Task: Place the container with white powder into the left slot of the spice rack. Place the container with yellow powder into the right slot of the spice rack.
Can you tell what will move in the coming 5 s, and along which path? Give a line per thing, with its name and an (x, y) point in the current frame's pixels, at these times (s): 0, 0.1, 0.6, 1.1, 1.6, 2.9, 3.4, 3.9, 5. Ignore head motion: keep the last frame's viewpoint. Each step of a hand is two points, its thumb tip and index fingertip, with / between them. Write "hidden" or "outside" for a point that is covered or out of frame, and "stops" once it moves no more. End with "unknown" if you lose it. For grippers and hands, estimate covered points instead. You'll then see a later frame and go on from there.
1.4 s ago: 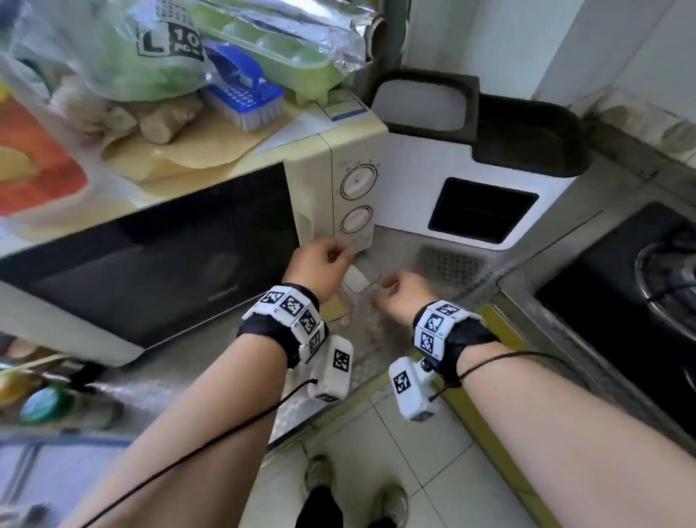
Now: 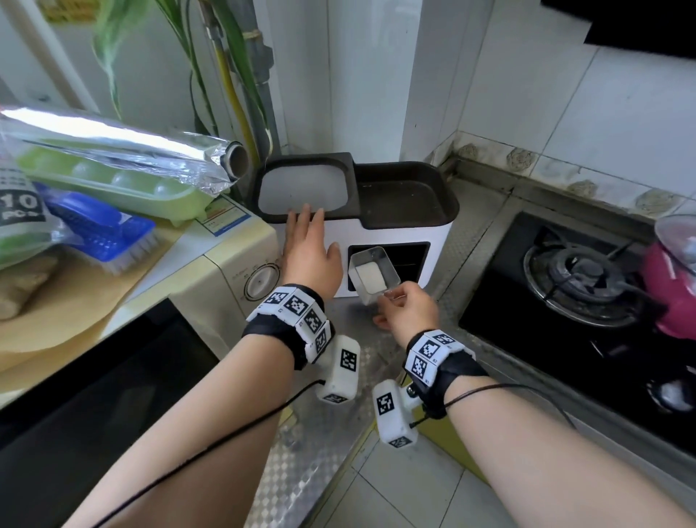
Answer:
clear container with white powder: (372, 273) (372, 274) (370, 271) (374, 270) (369, 264) (366, 256) stops
clear container with yellow powder: (287, 419) (287, 419) (287, 419) (287, 419) (287, 419) (274, 420) (266, 421) (308, 389) (404, 264)
left hand: (331, 240)/(317, 206) (330, 242)/(317, 207) (324, 243)/(317, 206) (327, 246)/(318, 205) (326, 246)/(318, 206) (251, 376)/(262, 347) (233, 414)/(244, 379) (278, 358)/(287, 329) (341, 242)/(342, 204)
right hand: (380, 296)/(385, 299) (379, 296)/(384, 298) (379, 288)/(382, 292) (376, 295)/(380, 299) (362, 276)/(371, 280) (288, 439)/(297, 408) (273, 439)/(296, 444) (325, 386)/(324, 386) (400, 277)/(405, 274)

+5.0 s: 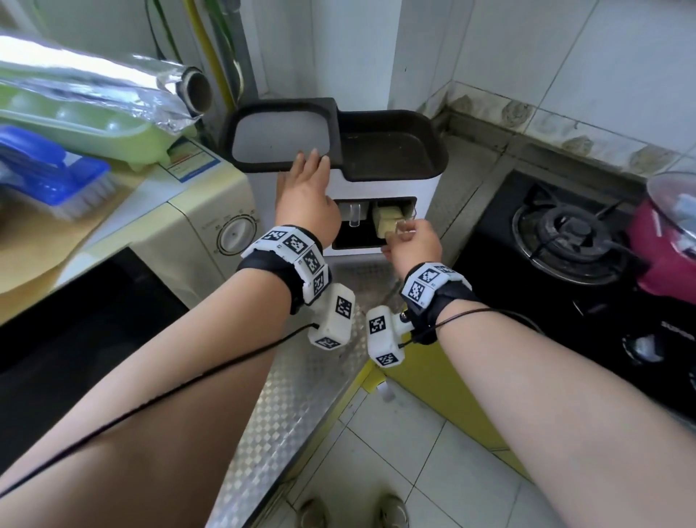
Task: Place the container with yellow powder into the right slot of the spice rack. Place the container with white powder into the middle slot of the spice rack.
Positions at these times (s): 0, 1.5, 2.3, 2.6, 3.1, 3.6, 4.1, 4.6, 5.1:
clear container with white powder: hidden (176, 467) (231, 384) (307, 301) (357, 254) (354, 250) (357, 248) (350, 234) (350, 235)
left hand: (321, 193)/(323, 153) (114, 423)/(137, 387) (170, 377)/(189, 344) (257, 285)/(279, 253) (308, 204)/(306, 155) (294, 198)/(307, 150) stops
right hand: (385, 234)/(390, 230) (190, 491)/(204, 440) (253, 389)/(259, 386) (317, 319)/(329, 317) (366, 275)/(370, 278) (358, 268)/(365, 270) (360, 268)/(366, 269) (354, 240)/(356, 235) (353, 257)/(359, 243)

